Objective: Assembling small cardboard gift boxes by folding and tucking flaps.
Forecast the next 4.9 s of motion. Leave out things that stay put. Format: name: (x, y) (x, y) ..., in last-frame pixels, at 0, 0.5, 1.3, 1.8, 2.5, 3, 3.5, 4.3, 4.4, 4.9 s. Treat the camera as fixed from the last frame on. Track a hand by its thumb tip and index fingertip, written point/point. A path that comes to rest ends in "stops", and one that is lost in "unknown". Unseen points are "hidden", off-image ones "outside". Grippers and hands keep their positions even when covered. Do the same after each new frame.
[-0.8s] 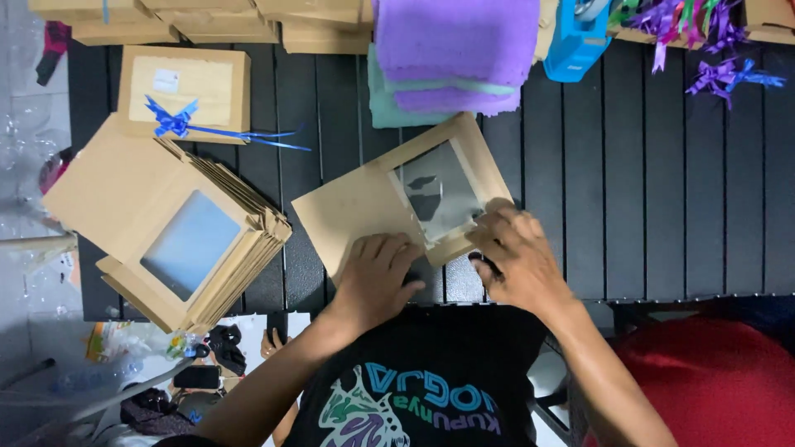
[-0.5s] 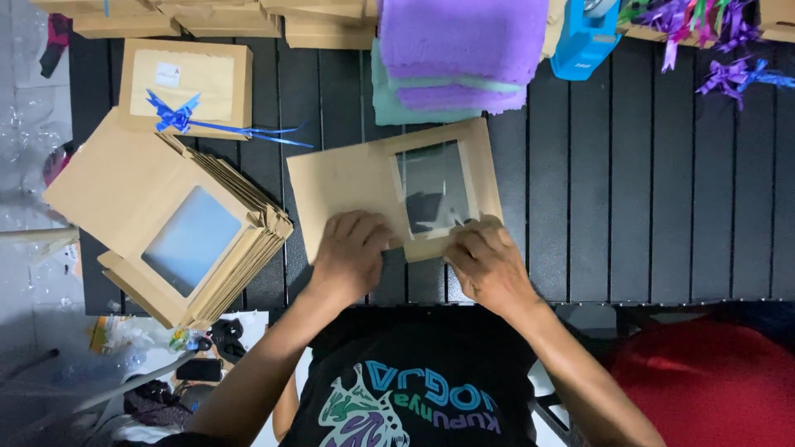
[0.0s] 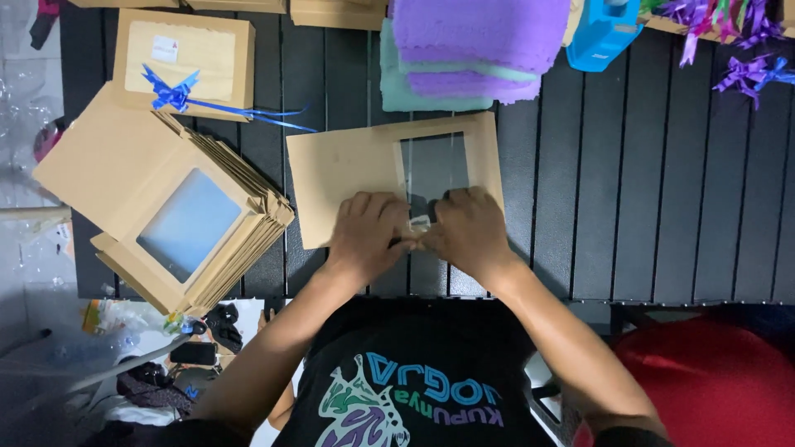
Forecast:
left hand: (409, 248)/(405, 211) (413, 246)/(406, 212) (414, 221)/(408, 214) (413, 216)/(401, 206) (420, 224)/(444, 218) (424, 231)/(454, 218) (452, 229)/(472, 215) (452, 237)/(470, 225) (449, 243)/(466, 229) (434, 254)/(450, 223)
right hand: (421, 235)/(444, 220) (490, 228)/(512, 201) (478, 215)/(471, 212) (429, 251)/(428, 238) (453, 252)/(476, 230) (455, 247)/(477, 218) (460, 257)/(484, 227) (454, 255)/(491, 221) (457, 264)/(491, 226) (475, 251)/(501, 224)

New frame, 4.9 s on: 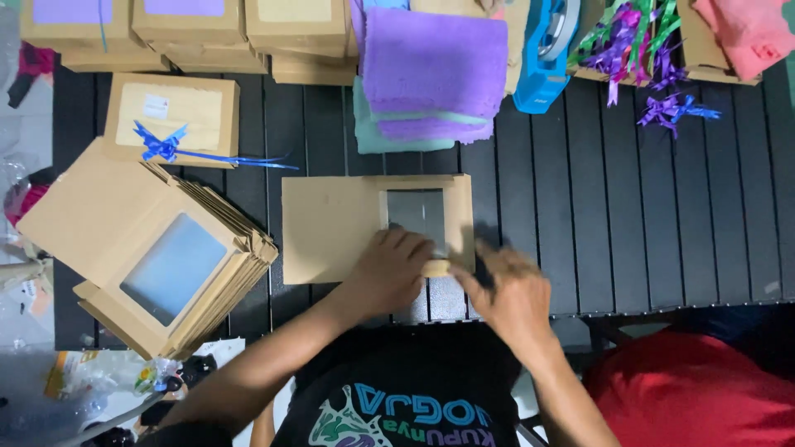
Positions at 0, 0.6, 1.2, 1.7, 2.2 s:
brown cardboard box blank with clear window: (378, 227) (393, 217) (414, 201) (414, 191) (415, 193)
left hand: (418, 279)/(430, 249) (382, 305)/(383, 297) (393, 287)/(385, 281) (384, 277)/(371, 255) (369, 278)/(359, 250)
right hand: (454, 271)/(475, 246) (486, 220)/(477, 217) (429, 287)/(437, 280) (412, 267)/(436, 259) (449, 262)/(476, 241)

